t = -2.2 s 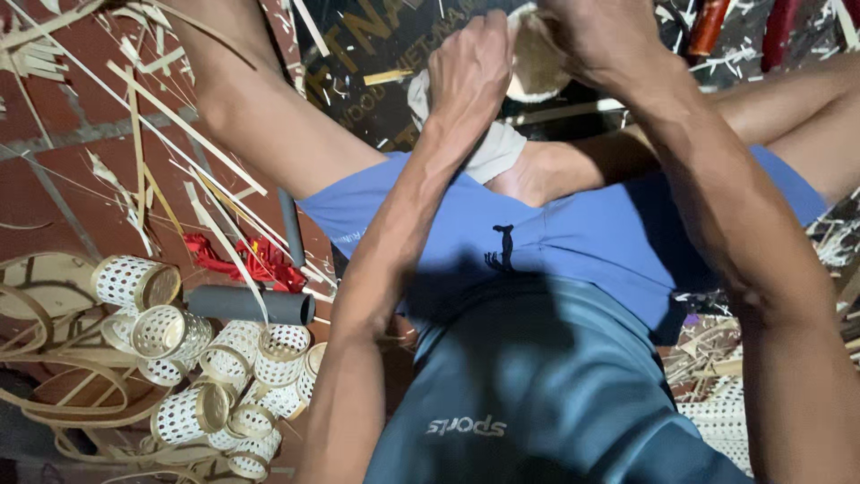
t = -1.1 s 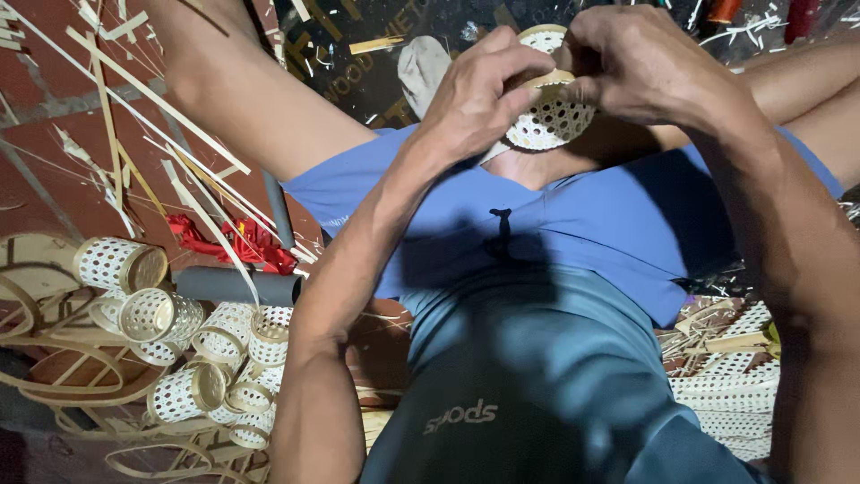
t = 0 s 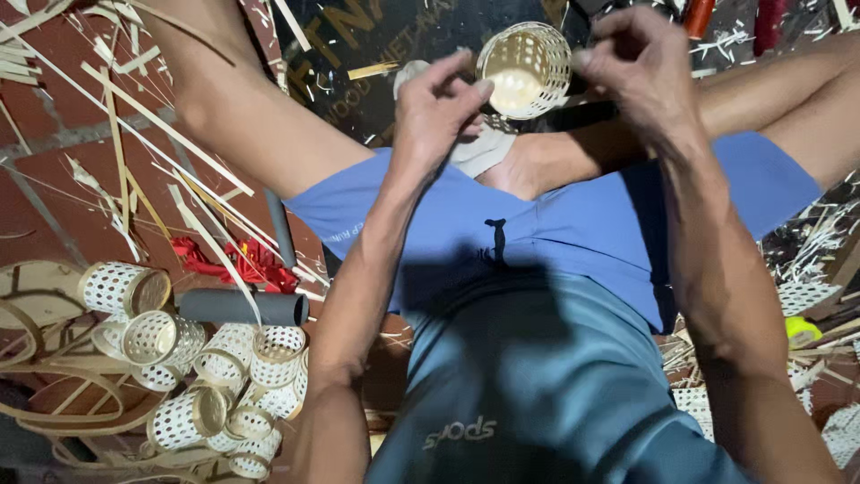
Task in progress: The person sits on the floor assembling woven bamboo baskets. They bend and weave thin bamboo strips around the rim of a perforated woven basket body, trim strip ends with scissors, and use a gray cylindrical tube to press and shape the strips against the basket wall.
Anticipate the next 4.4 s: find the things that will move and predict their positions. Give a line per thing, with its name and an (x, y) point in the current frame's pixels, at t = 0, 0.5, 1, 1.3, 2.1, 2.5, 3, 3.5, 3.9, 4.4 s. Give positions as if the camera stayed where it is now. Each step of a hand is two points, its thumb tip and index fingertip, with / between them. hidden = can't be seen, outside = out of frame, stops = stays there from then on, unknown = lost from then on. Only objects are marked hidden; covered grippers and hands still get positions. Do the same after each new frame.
small woven bamboo basket: (524, 70) (523, 68) (526, 72) (524, 79) (528, 50) (515, 37) outside outside (503, 7) (498, 17)
left hand: (489, 88)/(475, 55) (486, 33)/outside (510, 22)/(507, 23) (499, 81)/(481, 42) (480, 116)/(475, 93) (474, 101)/(464, 74) (476, 22)/outside (475, 26)/outside (472, 27)/(465, 12) (466, 2)/outside
right hand: (570, 64)/(587, 39) (550, 34)/(553, 13) (537, 40)/(539, 29) (544, 40)/(551, 30) (565, 96)/(571, 83) (548, 89)/(553, 73) (537, 5)/outside (531, 17)/(543, 10) (541, 2)/(549, 5) (538, 2)/outside

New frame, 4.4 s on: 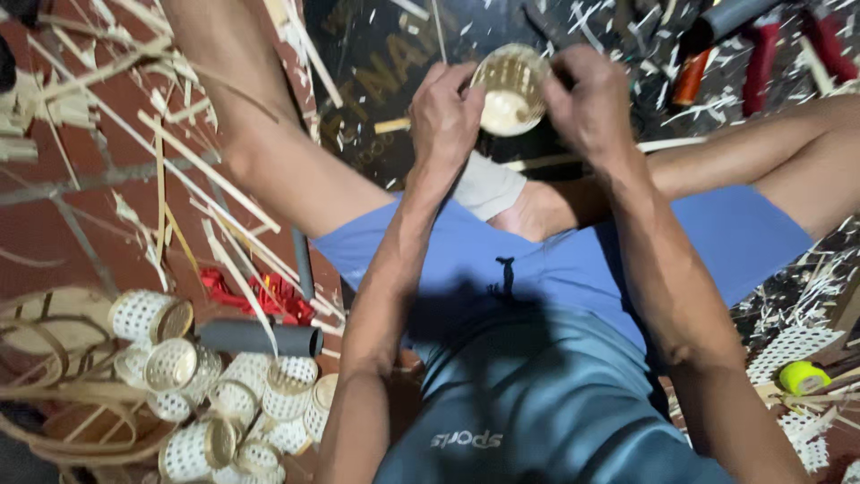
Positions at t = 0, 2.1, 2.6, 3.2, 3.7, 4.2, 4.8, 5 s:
small woven bamboo basket: (511, 90) (505, 49) stops
thin bamboo rim strip: hidden hidden (512, 29) (507, 59) (493, 22) (536, 7) (534, 66) (528, 71)
dark metal cutting pliers: hidden hidden outside outside outside (575, 38) (576, 105) (573, 98)
left hand: (482, 75)/(479, 59) outside (501, 47)/(515, 24) (507, 51)/(520, 45) (487, 21)/(504, 8) (522, 19)/(532, 6) (525, 84)/(525, 75) (524, 83)/(520, 73)

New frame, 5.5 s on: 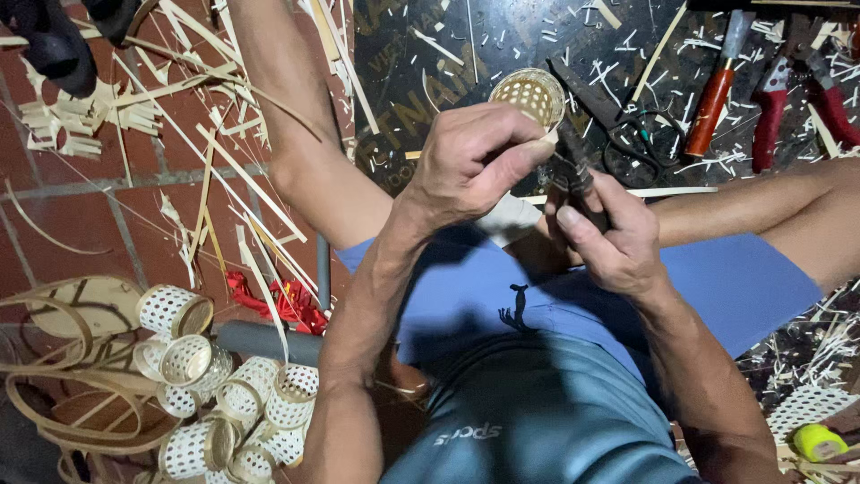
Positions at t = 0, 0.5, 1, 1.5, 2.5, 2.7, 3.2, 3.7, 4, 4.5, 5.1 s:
thin bamboo rim strip: (548, 138) (549, 130) (539, 135) (534, 148) (513, 117) (456, 102) (513, 106) (534, 129) (530, 154) (527, 171) (442, 90)
dark metal cutting pliers: (572, 181) (578, 167) (565, 186) (573, 182) (617, 149) (587, 147) (579, 125) (569, 154) (565, 179) (573, 195) (601, 61)
left hand: (542, 150)/(534, 145) (544, 140)/(537, 133) (533, 151)/(527, 145) (506, 170)/(509, 159) (371, 137)/(371, 123) (310, 80)/(324, 62) (494, 119)/(507, 101) (530, 142)/(531, 134) (522, 172)/(524, 162) (527, 186)/(522, 178) (447, 105)/(451, 101)
right hand: (565, 215)/(562, 179) (559, 201)/(575, 149) (558, 217)/(547, 202) (569, 219)/(554, 190) (608, 168)/(610, 146) (585, 176)/(583, 151) (620, 147)/(625, 95) (587, 184)/(583, 132) (576, 218)/(565, 187) (563, 226)/(546, 197) (589, 94)/(592, 57)

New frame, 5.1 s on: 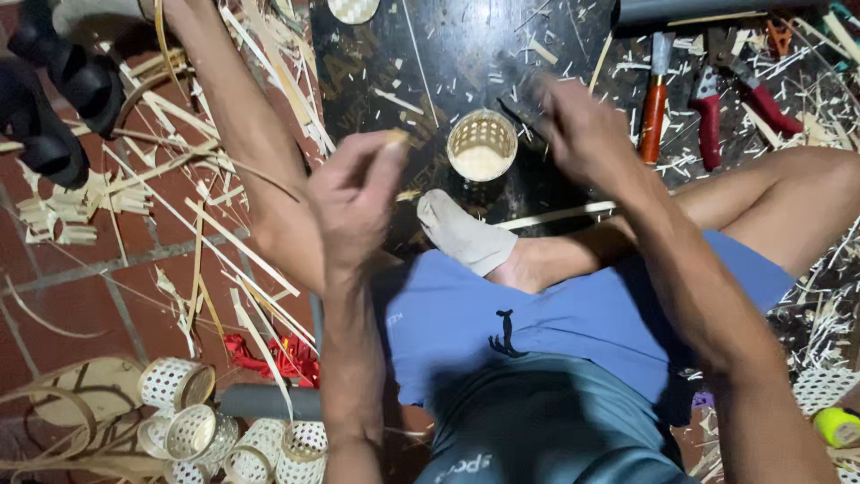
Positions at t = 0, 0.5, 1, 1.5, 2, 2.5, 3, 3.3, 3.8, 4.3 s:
small woven bamboo basket: (481, 145) (481, 145) (481, 145) (479, 144) (483, 144) (484, 146) (485, 156) (486, 149) (483, 146) (485, 167)
thin bamboo rim strip: (395, 138) (386, 154) (525, 169) (493, 171) (500, 168) hidden hidden hidden hidden hidden
left hand: (401, 151)/(405, 147) (199, 180)/(229, 174) (324, 183)/(345, 174) (490, 201)/(484, 188) (493, 182)/(493, 171) (495, 173)/(490, 169) (486, 190)/(488, 178) (480, 189)/(480, 179) (476, 185)/(470, 184) (470, 193)/(481, 181)
right hand: (536, 121)/(533, 89) (535, 65)/(519, 73) (655, 107)/(630, 107) (526, 189)/(508, 174) (525, 186)/(513, 171) (526, 191)/(513, 177) (525, 189)/(513, 175) (504, 186)/(500, 172) (501, 185)/(502, 177) (506, 184)/(512, 175)

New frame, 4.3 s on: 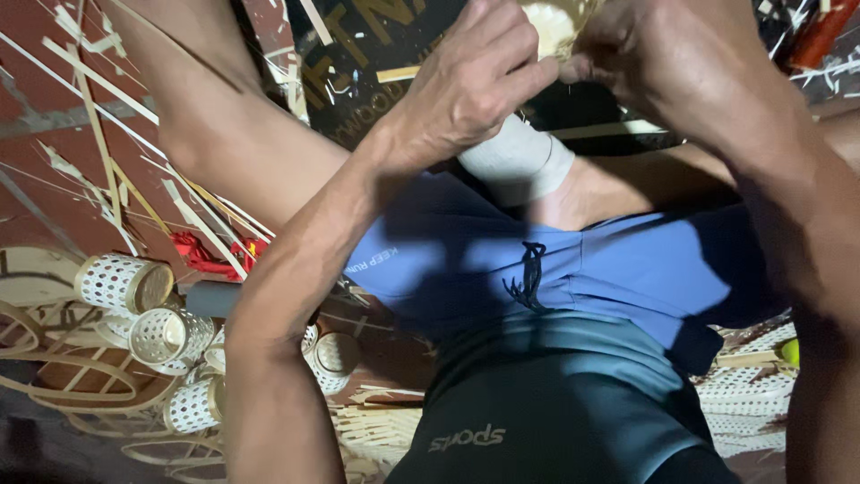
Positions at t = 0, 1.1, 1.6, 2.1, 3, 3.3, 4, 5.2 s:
small woven bamboo basket: (554, 27) outside outside outside (560, 9) (559, 15) (555, 23) (553, 44)
left hand: (525, 81)/(551, 64) (529, 81)/(556, 51) outside outside (525, 31)/(503, 14) (527, 40)/(504, 19) (517, 49)/(496, 26) (532, 110)/(557, 92)
right hand: (581, 65)/(595, 49) (596, 20)/outside outside unknown

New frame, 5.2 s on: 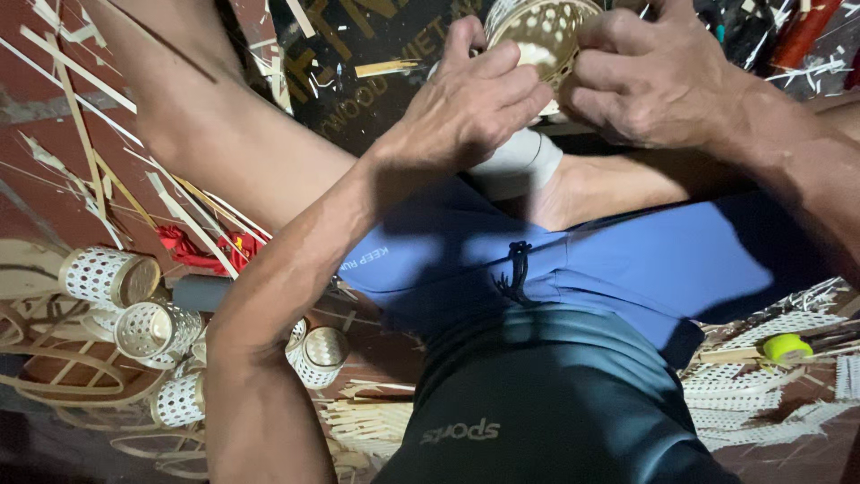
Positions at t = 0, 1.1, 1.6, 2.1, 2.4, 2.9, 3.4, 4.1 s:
small woven bamboo basket: (540, 43) (556, 53) (543, 39) (541, 41) (537, 43) (534, 48) (538, 40) (539, 39)
left hand: (516, 110)/(541, 91) (526, 104)/(552, 84) (525, 106)/(557, 82) (528, 108)/(561, 84) (521, 111)/(549, 89) (516, 112)/(538, 91) (499, 98)/(513, 80) (522, 94)/(510, 93)

